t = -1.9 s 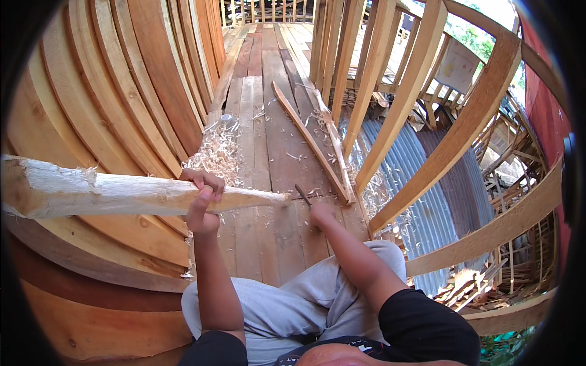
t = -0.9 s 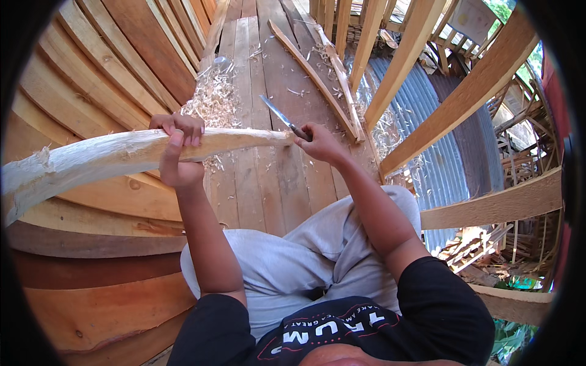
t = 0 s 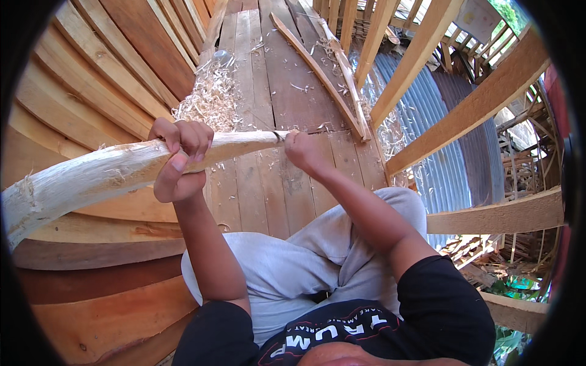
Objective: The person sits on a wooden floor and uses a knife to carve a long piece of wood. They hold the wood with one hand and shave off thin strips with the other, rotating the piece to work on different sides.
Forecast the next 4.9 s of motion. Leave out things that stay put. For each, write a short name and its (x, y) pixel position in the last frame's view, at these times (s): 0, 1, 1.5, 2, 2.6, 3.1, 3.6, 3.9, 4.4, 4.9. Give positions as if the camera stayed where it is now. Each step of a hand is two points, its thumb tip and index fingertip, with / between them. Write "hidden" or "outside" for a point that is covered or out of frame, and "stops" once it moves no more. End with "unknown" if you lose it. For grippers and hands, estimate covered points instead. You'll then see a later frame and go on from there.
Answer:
long pale carved wooden stick: (165, 156) (158, 158) (154, 164) (160, 157) stops
carving knife with dark handle: (277, 136) (279, 134) (271, 135) (284, 134) (283, 134) (283, 133) (282, 134) (283, 133) (286, 129) (301, 125)
right hand: (287, 133)/(290, 148) (292, 128)/(296, 145) (285, 131)/(293, 147) (295, 130)/(300, 144) (290, 135)/(306, 148) (290, 135)/(305, 148) (290, 137)/(306, 148) (290, 135)/(302, 147) (297, 133)/(304, 135) (304, 127)/(304, 134)

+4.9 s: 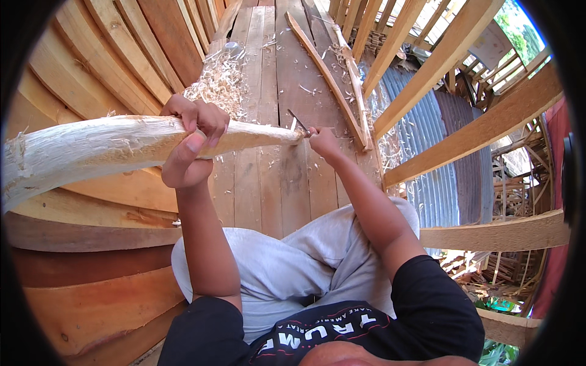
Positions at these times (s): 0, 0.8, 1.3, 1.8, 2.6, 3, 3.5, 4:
long pale carved wooden stick: (169, 139) (157, 143) (152, 140) (170, 139) (141, 124) (118, 100) (127, 123) (164, 129)
carving knife with dark handle: (303, 127) (286, 126) (297, 131) (371, 91) (293, 139) (295, 139) (297, 141) (272, 136)
left hand: (193, 142)/(185, 128) (193, 143)/(185, 130) (194, 136)/(183, 130) (186, 140)/(177, 130) (202, 139)/(198, 110) (206, 115)/(200, 96) (201, 114)/(195, 109) (171, 116)/(174, 125)
right hand: (306, 129)/(305, 136) (290, 129)/(300, 147) (296, 122)/(305, 140) (358, 92)/(351, 108) (296, 143)/(294, 153) (293, 144)/(294, 158) (297, 146)/(296, 157) (280, 135)/(279, 152)

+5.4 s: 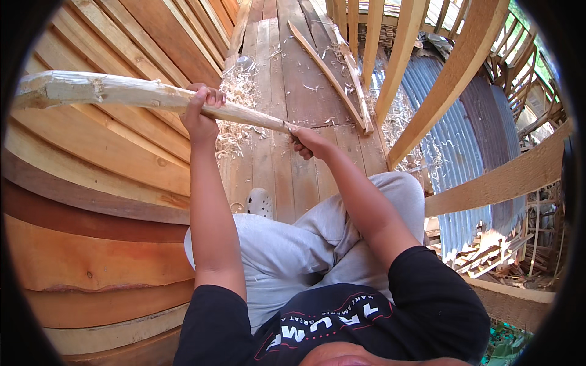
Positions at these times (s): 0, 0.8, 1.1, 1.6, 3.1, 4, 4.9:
long pale carved wooden stick: (174, 98) (184, 134) (183, 135) (198, 135) (183, 143) (189, 137) (189, 134)
carving knife with dark handle: (289, 133) (260, 116) (268, 113) (281, 109) (246, 121) (286, 119) (286, 115)
left hand: (200, 90)/(204, 93) (189, 123)/(196, 126) (184, 126)/(190, 130) (206, 131)/(211, 131) (185, 139)/(191, 138) (180, 143)/(188, 138) (182, 136)/(188, 134)
right hand: (292, 129)/(294, 143) (272, 124)/(279, 143) (295, 133)/(301, 143) (294, 133)/(296, 140) (277, 131)/(282, 143) (296, 138)/(297, 143) (309, 126)/(315, 139)

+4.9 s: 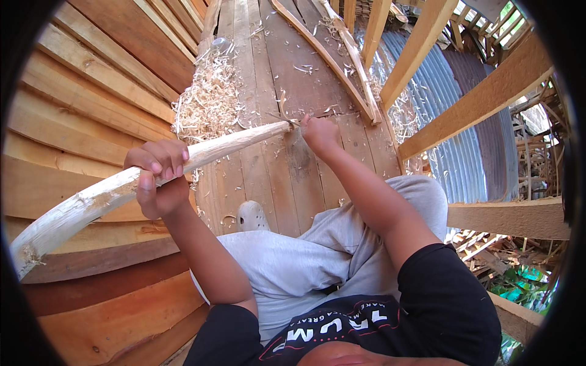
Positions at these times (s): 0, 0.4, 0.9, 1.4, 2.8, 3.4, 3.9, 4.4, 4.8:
long pale carved wooden stick: (154, 171) (150, 182) (145, 187) (146, 184) (145, 189) (143, 189) (155, 177) (162, 171) (168, 166)
carving knife with dark handle: (292, 123) (301, 115) (316, 118) (288, 119) (317, 112) (318, 134) stops
left hand: (144, 178)/(152, 170) (152, 194)/(156, 181) (156, 195)/(159, 181) (155, 193)/(158, 182) (161, 183)/(167, 179) (164, 193)/(166, 179) (164, 193)/(164, 182) (159, 201)/(158, 183) (156, 205)/(156, 188)
right hand: (306, 117)/(312, 132) (311, 113)/(321, 125) (314, 120)/(314, 124) (295, 119)/(299, 131) (319, 126)/(325, 122) (333, 101)/(331, 99) (328, 92)/(322, 88) (325, 72)/(325, 74) (286, 81)/(284, 71)

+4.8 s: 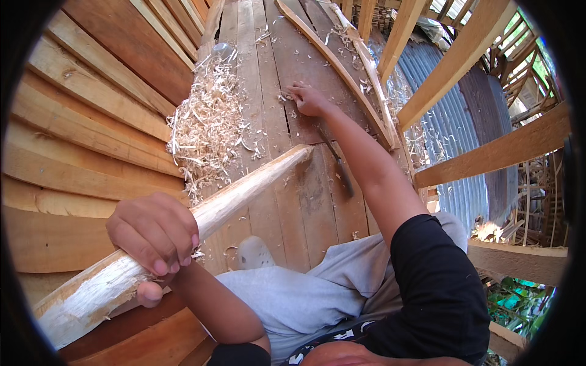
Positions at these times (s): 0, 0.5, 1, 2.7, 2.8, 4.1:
long pale carved wooden stick: (169, 241) (164, 246) (152, 255) (159, 248) (155, 251) (119, 221)
carving knife with dark handle: (337, 160) (337, 160) (337, 160) (337, 160) (337, 160) (353, 182)
left hand: (164, 297)/(158, 269) (159, 291)/(155, 261) (162, 286)/(158, 257) (170, 301)/(161, 268) (170, 298)/(160, 266) (140, 201)/(148, 200)
right hand: (295, 95)/(293, 83) (308, 105)/(320, 91) (283, 121)/(285, 102) (291, 108)/(293, 84) (296, 112)/(300, 90) (346, 183)/(357, 193)

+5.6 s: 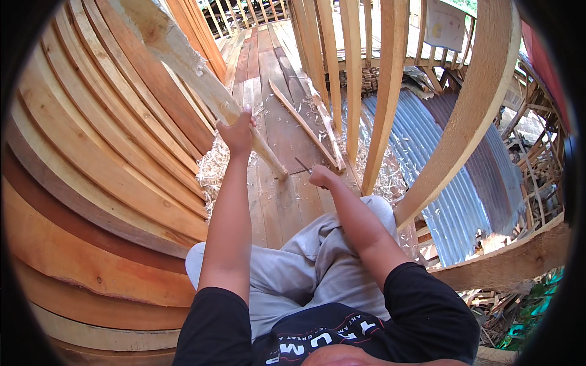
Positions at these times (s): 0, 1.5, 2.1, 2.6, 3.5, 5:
long pale carved wooden stick: (224, 108) (195, 164) (199, 168) (195, 172) (188, 178) (188, 175)
carving knife with dark handle: (308, 170) (258, 158) (248, 159) (246, 161) (240, 165) (242, 161)
left hand: (248, 107)/(238, 108) (200, 163)/(203, 160) (190, 174)/(194, 168) (186, 176)/(192, 170) (182, 178)/(188, 174) (188, 178)/(192, 169)
right hand: (315, 179)/(317, 185) (281, 180)/(283, 180) (282, 175)/(286, 187) (271, 172)/(276, 185) (268, 173)/(273, 186) (282, 171)/(288, 185)

